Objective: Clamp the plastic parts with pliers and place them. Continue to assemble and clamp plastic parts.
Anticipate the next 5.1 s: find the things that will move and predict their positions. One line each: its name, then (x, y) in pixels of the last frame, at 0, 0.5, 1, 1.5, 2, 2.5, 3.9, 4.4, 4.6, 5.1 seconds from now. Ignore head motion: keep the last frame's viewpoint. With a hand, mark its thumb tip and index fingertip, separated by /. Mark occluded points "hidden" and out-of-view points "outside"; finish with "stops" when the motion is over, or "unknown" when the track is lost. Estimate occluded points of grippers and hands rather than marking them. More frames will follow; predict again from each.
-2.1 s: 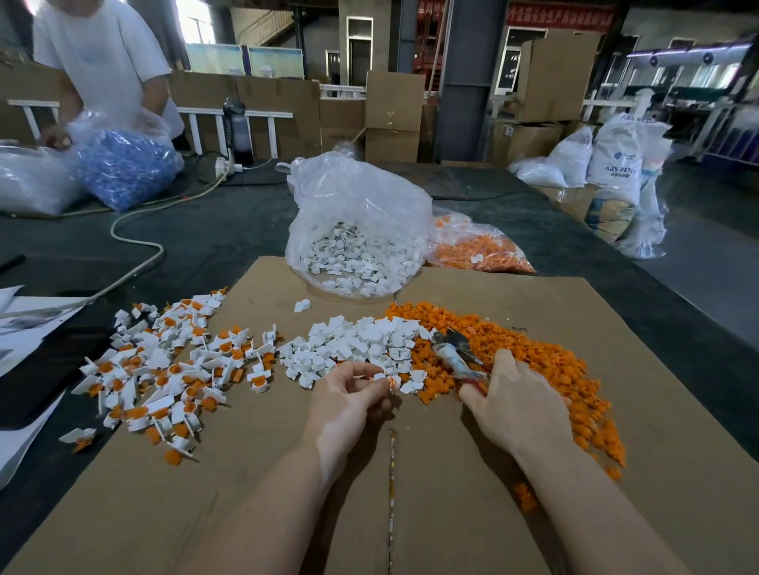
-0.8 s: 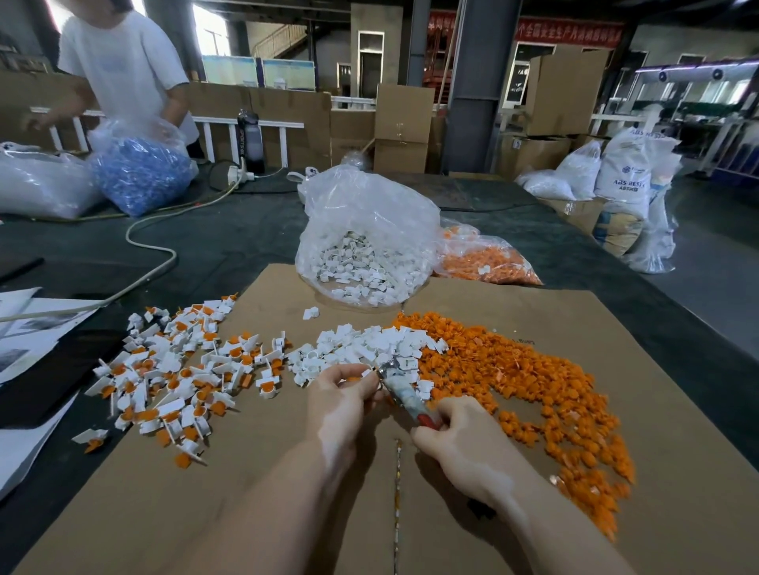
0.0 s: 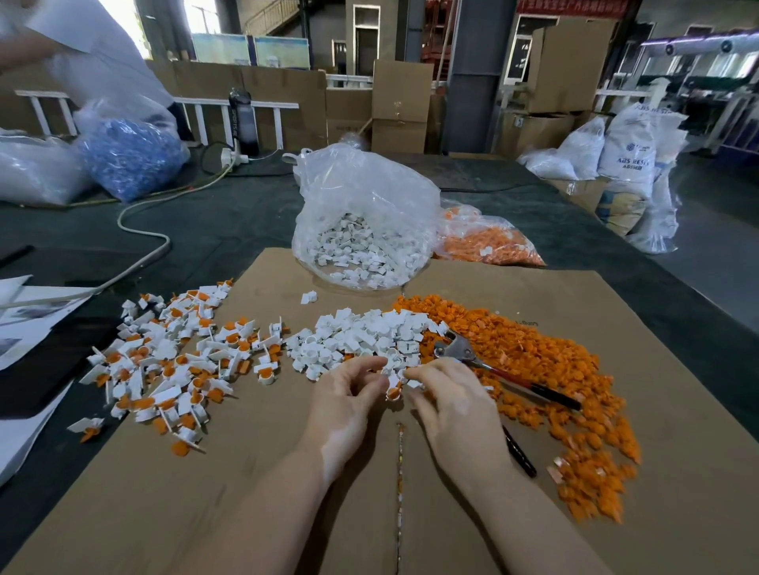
white plastic clip with orange insert: (382, 372) (316, 371) (271, 353) hidden hidden hidden hidden hidden hidden hidden
small white plastic clip: hidden hidden hidden hidden (364, 386) (388, 398) (389, 384) stops
small orange plastic insert: hidden hidden hidden hidden hidden (419, 385) (394, 389) (398, 392) (397, 391) (396, 386)
left hand: (386, 373)/(389, 357) (329, 361)/(335, 353) (278, 351)/(279, 339) (345, 374)/(346, 373) (374, 380)/(374, 353) (395, 400)/(386, 403) (386, 382)/(391, 383) (389, 386)/(399, 385) (389, 386)/(398, 385) (395, 380)/(392, 387)
right hand: (412, 394)/(408, 377) (413, 395)/(411, 392) (431, 404)/(420, 394) (431, 426)/(422, 398) (428, 413)/(422, 394) (419, 388)/(420, 381) (398, 398)/(399, 376) (398, 396)/(390, 376) (399, 395)/(392, 377) (452, 377)/(498, 344)

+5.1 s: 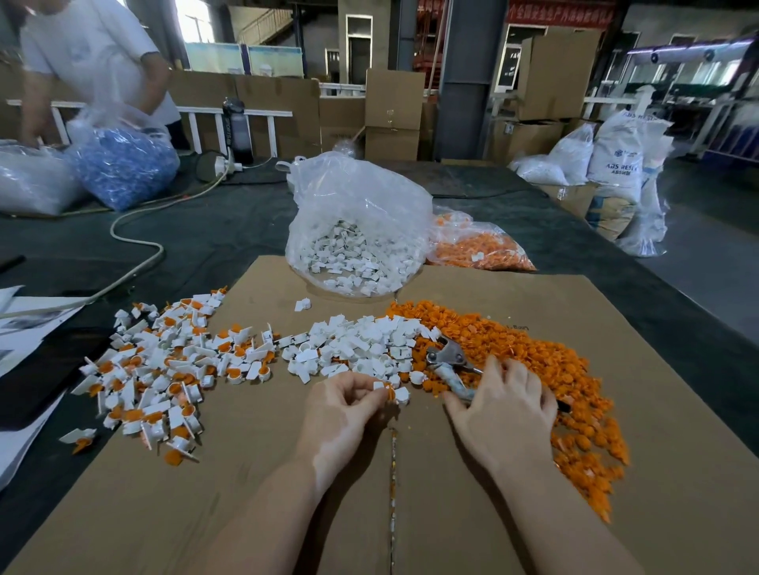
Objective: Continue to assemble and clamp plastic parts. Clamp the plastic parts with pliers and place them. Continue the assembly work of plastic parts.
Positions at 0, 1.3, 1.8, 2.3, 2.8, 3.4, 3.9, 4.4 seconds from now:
pliers with red and black handles: (478, 384) (412, 398) (458, 386) (478, 387) stops
small white plastic clip: (382, 388) (363, 356) (362, 375) (382, 390) (390, 398) (384, 401) (374, 393) (265, 351)
small orange plastic insert: (389, 391) (367, 358) (369, 381) (384, 402) (394, 406) (387, 407) (379, 400) hidden
left hand: (388, 386)/(385, 393) (365, 354)/(367, 358) (366, 373)/(370, 374) (375, 382)/(385, 372) (393, 412)/(395, 388) (392, 413)/(397, 385) (384, 403)/(384, 381) (260, 370)/(259, 347)
right hand: (444, 382)/(489, 348) (388, 380)/(406, 421) (428, 377)/(453, 387) (412, 403)/(409, 383) (406, 406)/(399, 394) (398, 407)/(391, 394) (391, 408)/(395, 403) (418, 405)/(412, 399)

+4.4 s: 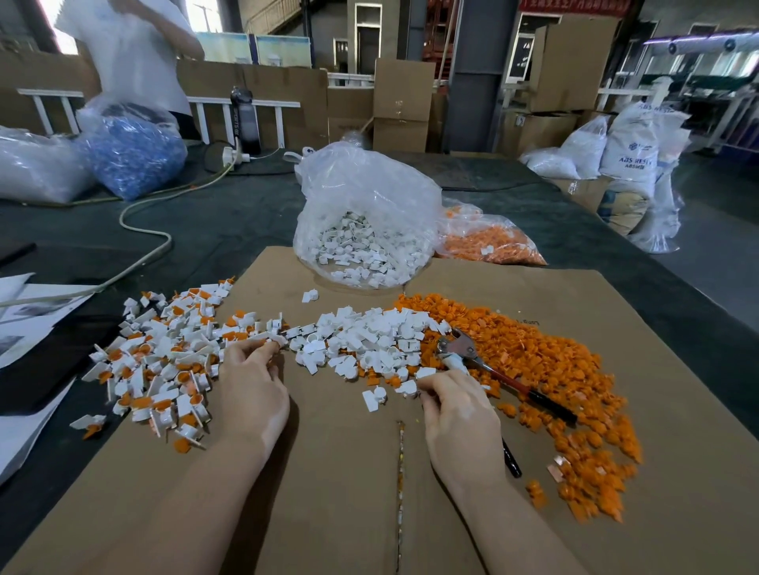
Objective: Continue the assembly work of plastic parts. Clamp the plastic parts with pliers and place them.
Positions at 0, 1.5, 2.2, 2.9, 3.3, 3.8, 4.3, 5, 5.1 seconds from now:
pliers with red and black handles: (489, 381) (489, 381) (489, 381) (489, 381) (489, 381) (489, 381) (489, 381) (482, 369) (455, 370)
small white plastic clip: hidden (370, 384) (386, 391) (390, 397) (383, 388) (387, 394) (385, 388) (374, 358) (373, 348)
small orange plastic insert: hidden hidden (403, 392) (398, 402) (390, 392) (394, 397) (393, 395) (383, 361) (382, 352)
left hand: (267, 360)/(267, 337) (374, 379)/(373, 389) (392, 391)/(390, 388) (395, 401)/(393, 404) (381, 384)/(387, 386) (386, 385)/(391, 388) (392, 389)/(387, 386) (379, 355)/(378, 359) (380, 347)/(379, 350)
right hand: (426, 398)/(420, 392) (403, 402)/(409, 401) (413, 390)/(406, 385) (399, 402)/(410, 416) (393, 406)/(398, 385) (394, 400)/(387, 379) (391, 403)/(394, 377) (460, 359)/(482, 372) (437, 358)/(452, 385)

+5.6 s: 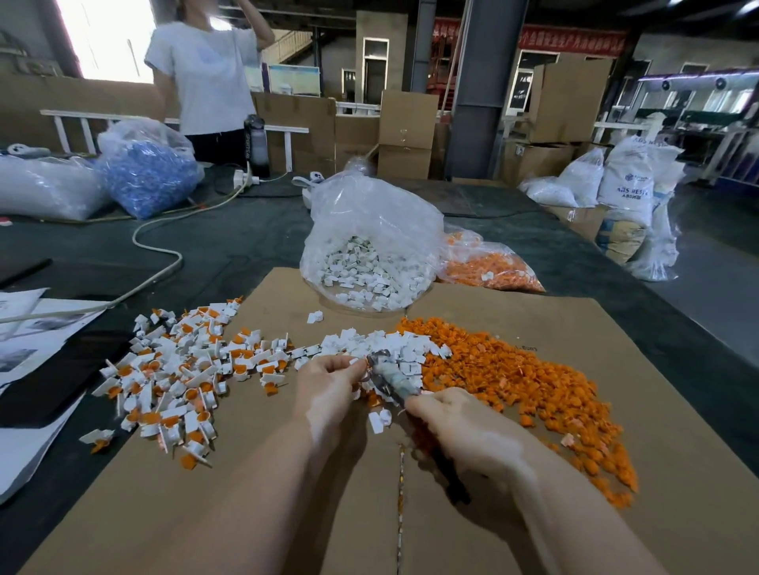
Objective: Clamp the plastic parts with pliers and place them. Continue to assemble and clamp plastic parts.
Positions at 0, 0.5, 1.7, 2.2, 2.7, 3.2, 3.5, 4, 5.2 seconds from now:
pliers with red and black handles: (420, 410) (421, 414) (493, 405) stops
small white plastic clip: (361, 363) (365, 369) (390, 411) (393, 415) (364, 397) (273, 368) hidden hidden hidden
small orange plastic insert: (366, 366) (371, 373) (391, 421) (392, 422) (371, 397) (279, 371) hidden hidden hidden
left hand: (365, 361)/(366, 367) (369, 372)/(373, 372) (398, 425)/(399, 391) (402, 425)/(405, 396) (374, 400)/(383, 387) (272, 375)/(269, 352) (284, 377)/(278, 347) (371, 388)/(359, 367) (379, 396)/(386, 373)
right hand: (404, 403)/(407, 431) (392, 391)/(418, 429) (399, 423)/(399, 424) (400, 429)/(403, 430) (420, 412)/(413, 406) (429, 411)/(420, 404) (445, 412)/(439, 389) (449, 412)/(446, 362) (422, 408)/(418, 385)

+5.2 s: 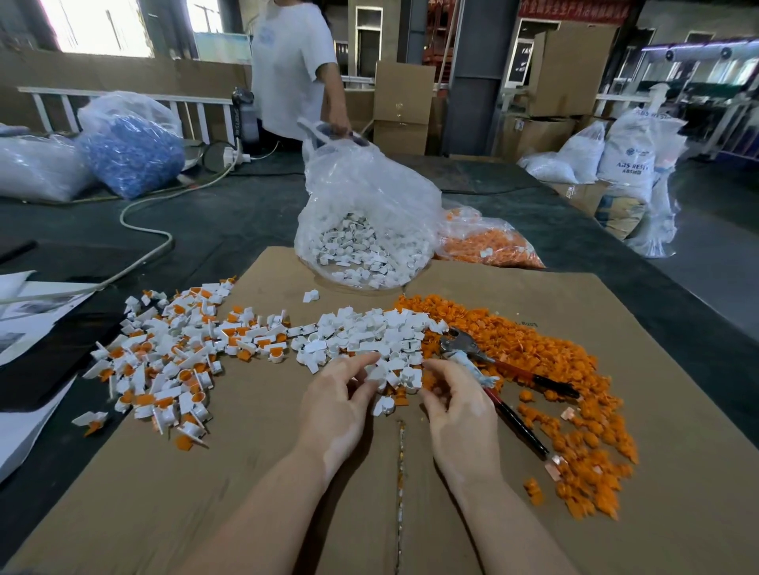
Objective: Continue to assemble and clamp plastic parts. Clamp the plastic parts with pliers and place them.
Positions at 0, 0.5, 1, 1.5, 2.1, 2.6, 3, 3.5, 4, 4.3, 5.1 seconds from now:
pliers with red and black handles: (493, 381) (493, 381) (493, 381) (493, 381) (493, 381) (493, 381) (491, 379) (494, 375) (428, 386) (424, 391) (480, 375)
small white plastic clip: (374, 373) (379, 374) (387, 381) (394, 389) (386, 383) (387, 382) (383, 377) (381, 374) (378, 345) (374, 345) (367, 364)
small orange plastic insert: (427, 379) (411, 385) (403, 386) (399, 392) (395, 388) (396, 387) (393, 383) (390, 378) (383, 347) (379, 349) (375, 370)
left hand: (378, 373)/(384, 351) (382, 376)/(395, 361) (392, 386)/(399, 373) (397, 392)/(404, 382) (385, 386)/(395, 374) (391, 387)/(394, 376) (392, 380)/(390, 374) (389, 375)/(387, 370) (380, 347)/(381, 344) (372, 345)/(374, 342) (370, 360)/(377, 347)
right hand: (421, 385)/(417, 362) (411, 386)/(410, 374) (400, 384)/(409, 397) (397, 392)/(412, 409) (393, 394)/(388, 369) (395, 392)/(388, 373) (441, 366)/(465, 340) (471, 371)/(508, 363) (412, 361)/(422, 404) (406, 365)/(415, 406) (450, 363)/(473, 359)

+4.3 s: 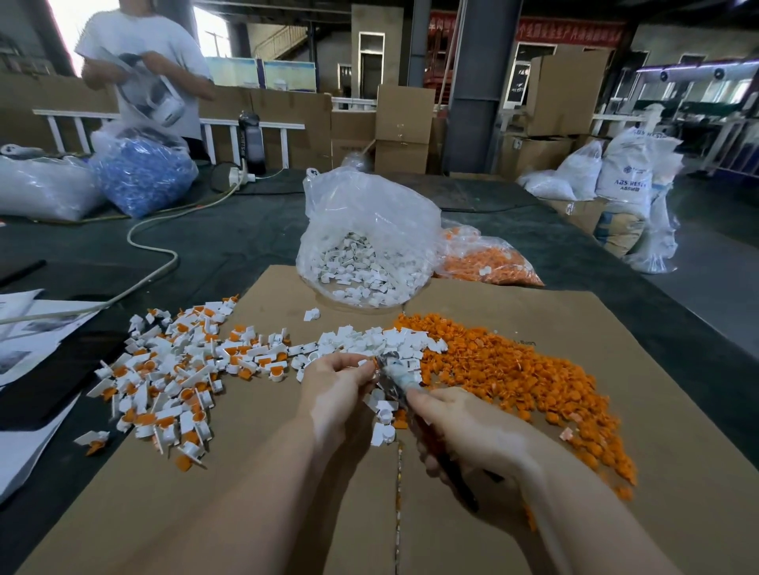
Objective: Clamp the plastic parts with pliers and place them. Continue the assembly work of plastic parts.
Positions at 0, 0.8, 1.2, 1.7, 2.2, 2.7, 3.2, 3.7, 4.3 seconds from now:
pliers with red and black handles: (421, 411) (477, 395) (493, 400) stops
small white plastic clip: (372, 365) (365, 384) (378, 390) (383, 405) (331, 388) (252, 367) (240, 387) stops
small orange plastic insert: (377, 369) (374, 390) (380, 399) (387, 410) (335, 382) (290, 387) (248, 391) stops
small white plastic clip: hidden hidden hidden hidden hidden hidden (385, 424) (388, 404) (385, 402)
left hand: (371, 365)/(373, 362) (369, 380)/(376, 367) (371, 383)/(391, 370) (394, 417)/(400, 387) (344, 378)/(347, 371) (259, 381)/(263, 343) (403, 419)/(390, 405) (401, 405)/(394, 407) (392, 400)/(391, 399)
right hand: (404, 385)/(412, 426) (448, 383)/(471, 379) (442, 407)/(454, 371) (395, 411)/(392, 407) (438, 396)/(431, 388) (449, 397)/(441, 373) (437, 392)/(430, 387) (426, 394)/(421, 383) (415, 394)/(416, 401)

